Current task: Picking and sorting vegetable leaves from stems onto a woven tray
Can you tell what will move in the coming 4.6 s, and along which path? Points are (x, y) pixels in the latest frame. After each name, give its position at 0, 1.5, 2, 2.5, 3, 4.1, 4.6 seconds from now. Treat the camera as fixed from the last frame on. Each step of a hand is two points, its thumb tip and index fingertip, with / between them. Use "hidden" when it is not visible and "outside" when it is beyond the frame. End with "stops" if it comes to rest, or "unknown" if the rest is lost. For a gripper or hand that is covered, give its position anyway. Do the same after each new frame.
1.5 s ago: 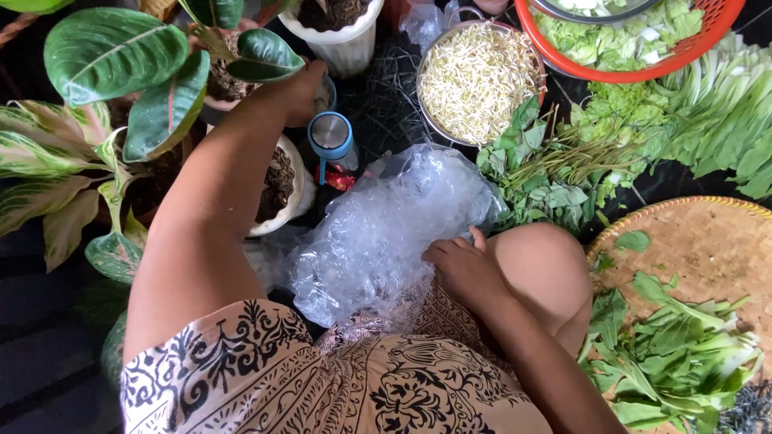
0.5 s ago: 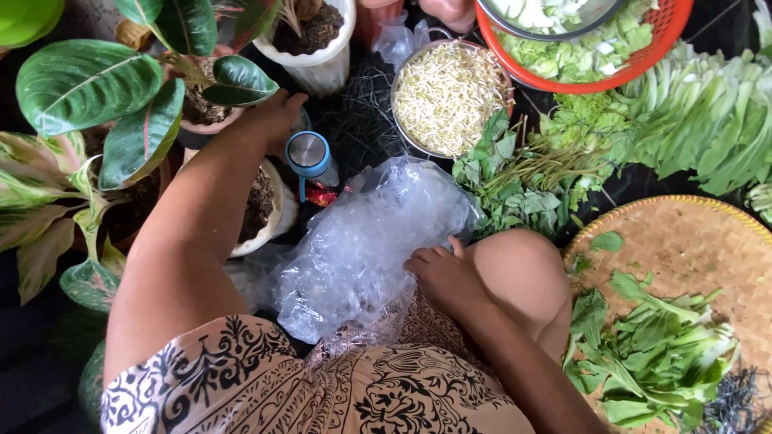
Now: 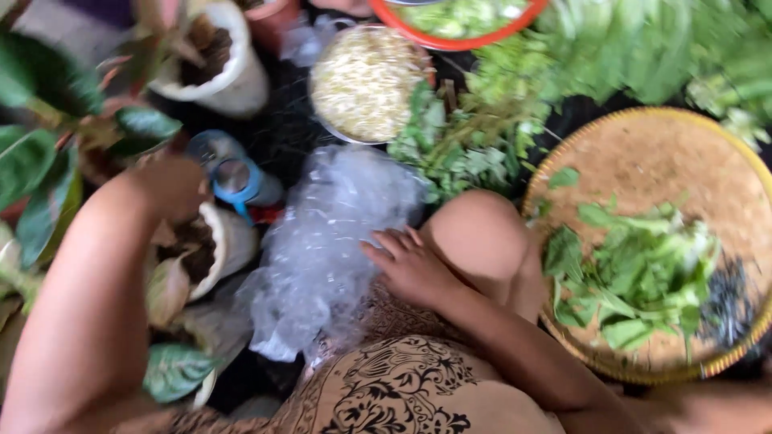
bunch of bok choy with thick pale stem: hidden hidden (648, 255) (720, 262) (653, 261) (616, 221) (622, 250)
left hand: (191, 202)/(195, 207) (626, 275)/(617, 266) (633, 284)/(625, 277) (659, 233)/(684, 306) (651, 270)/(643, 279) (622, 258)/(604, 256) (622, 271)/(619, 275)
right hand: (386, 272)/(361, 240) (711, 280)/(713, 283) (641, 253)/(662, 268) (707, 263)/(732, 243) (662, 315)/(659, 285) (636, 308)/(619, 309) (657, 258)/(720, 249)

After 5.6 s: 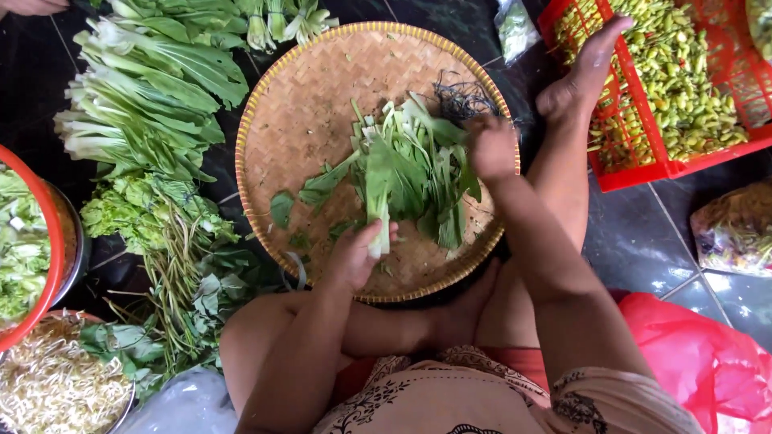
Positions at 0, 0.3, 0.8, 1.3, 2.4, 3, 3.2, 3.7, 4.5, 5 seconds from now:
bunch of bok choy with thick pale stem: (380, 193) (367, 185) (364, 182) (453, 212) (433, 292) (432, 313) (424, 321) (380, 396) outside outside
thin dark twist tie: hidden hidden (501, 126) (473, 259) (477, 344) (459, 378) (444, 384) outside outside outside
left hand: (378, 224)/(385, 225) (369, 210)/(381, 209) (365, 208)/(380, 203) (438, 262)/(444, 250) (442, 336)/(425, 309) (427, 338)/(406, 303) (420, 338)/(398, 305) (392, 423)/(381, 389) outside outside
right hand: (467, 133)/(464, 126) (484, 141)/(484, 145) (506, 126)/(508, 126) (461, 241)/(459, 243) (445, 328)/(442, 324) (458, 364)/(441, 364) (446, 373)/(433, 377) (388, 424)/(378, 431) outside outside

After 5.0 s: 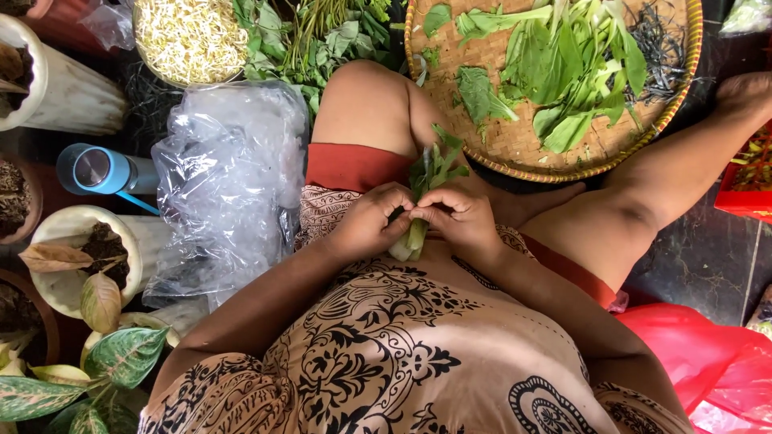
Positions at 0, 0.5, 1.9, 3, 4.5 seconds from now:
bunch of bok choy with thick pale stem: (425, 193) (423, 190) (419, 194) (410, 183) (407, 190)
thin dark twist tie: (407, 213) (402, 211) (402, 214) (417, 189) (405, 203)
left hand: (408, 215)/(407, 213) (405, 214)/(405, 212) (386, 215)/(380, 211) (403, 195)/(404, 207) (400, 207)/(403, 205)

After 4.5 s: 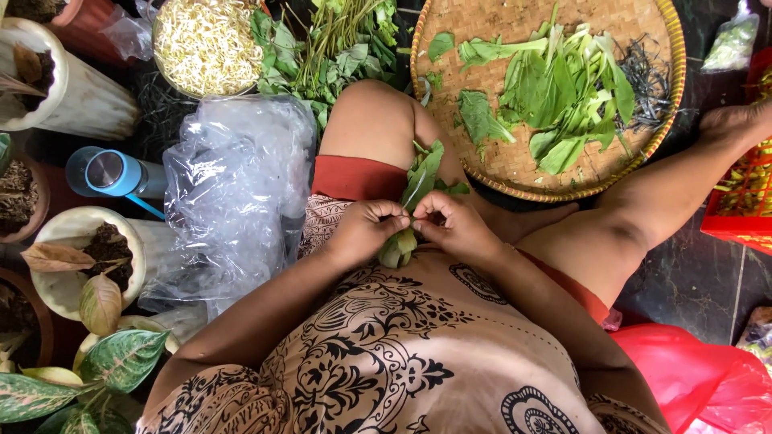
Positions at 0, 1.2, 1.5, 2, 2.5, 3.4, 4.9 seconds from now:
bunch of bok choy with thick pale stem: (413, 205) (421, 200) (424, 202) (430, 204) (430, 205) (459, 148) outside
thin dark twist tie: (410, 218) (405, 219) (408, 223) (416, 223) (417, 226) (469, 176) hidden
left hand: (405, 222)/(408, 219) (399, 227)/(388, 196) (400, 232)/(394, 202) (417, 230)/(420, 225) (403, 229)/(404, 232) (449, 191)/(453, 184) (458, 39)/(454, 44)
right hand: (413, 227)/(415, 216) (408, 221)/(409, 213) (417, 224)/(424, 231) (418, 220)/(416, 225) (432, 227)/(431, 228) (462, 206)/(471, 182) (509, 74)/(503, 75)

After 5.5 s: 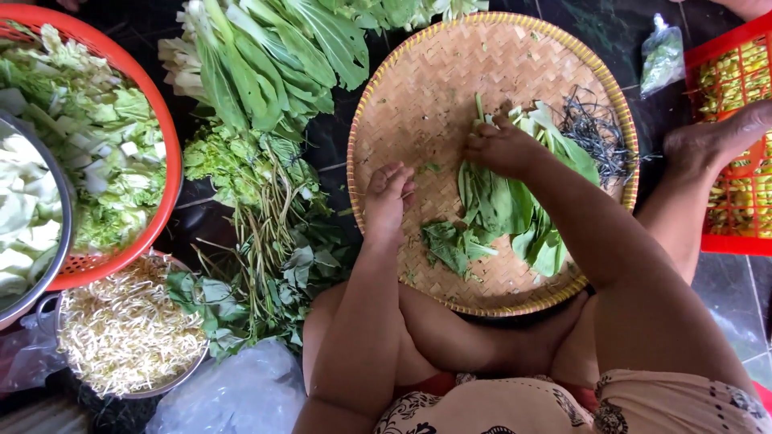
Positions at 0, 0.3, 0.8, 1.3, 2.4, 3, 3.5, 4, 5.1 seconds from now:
bunch of leafy greens with thin stems: hidden (459, 164) (421, 165) (377, 178) (377, 178) (387, 179) (395, 182) (412, 174) (495, 198)
left hand: (404, 168)/(400, 165) (403, 169)/(399, 165) (454, 186)/(435, 189) (407, 182)/(394, 180) (408, 174)/(396, 183) (409, 177)/(404, 189) (415, 177)/(414, 185) (427, 169)/(434, 183) (489, 263)/(479, 252)
right hand: (482, 153)/(464, 152) (497, 151)/(499, 138) (426, 216)/(430, 211) (457, 142)/(450, 150) (500, 131)/(493, 132) (473, 129)/(479, 129) (514, 106)/(513, 104) (447, 203)/(442, 204) (483, 199)/(491, 184)

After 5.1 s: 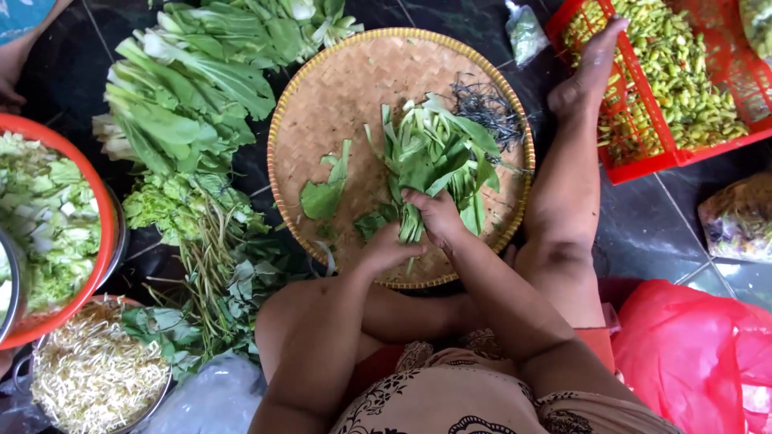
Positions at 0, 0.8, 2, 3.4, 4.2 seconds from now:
bunch of leafy greens with thin stems: (416, 190) (358, 181) (467, 252) (384, 370) (370, 390)
thin dark twist tie: hidden (485, 105) hidden (404, 402) (383, 411)
left hand: (424, 249)/(417, 243) (368, 195)/(378, 196) (474, 310)/(468, 304) (418, 379)/(424, 367) (387, 426)/(381, 411)
right hand: (403, 194)/(412, 180) (479, 110)/(487, 112) (464, 288)/(459, 282) (401, 396)/(399, 404) (390, 407)/(384, 409)

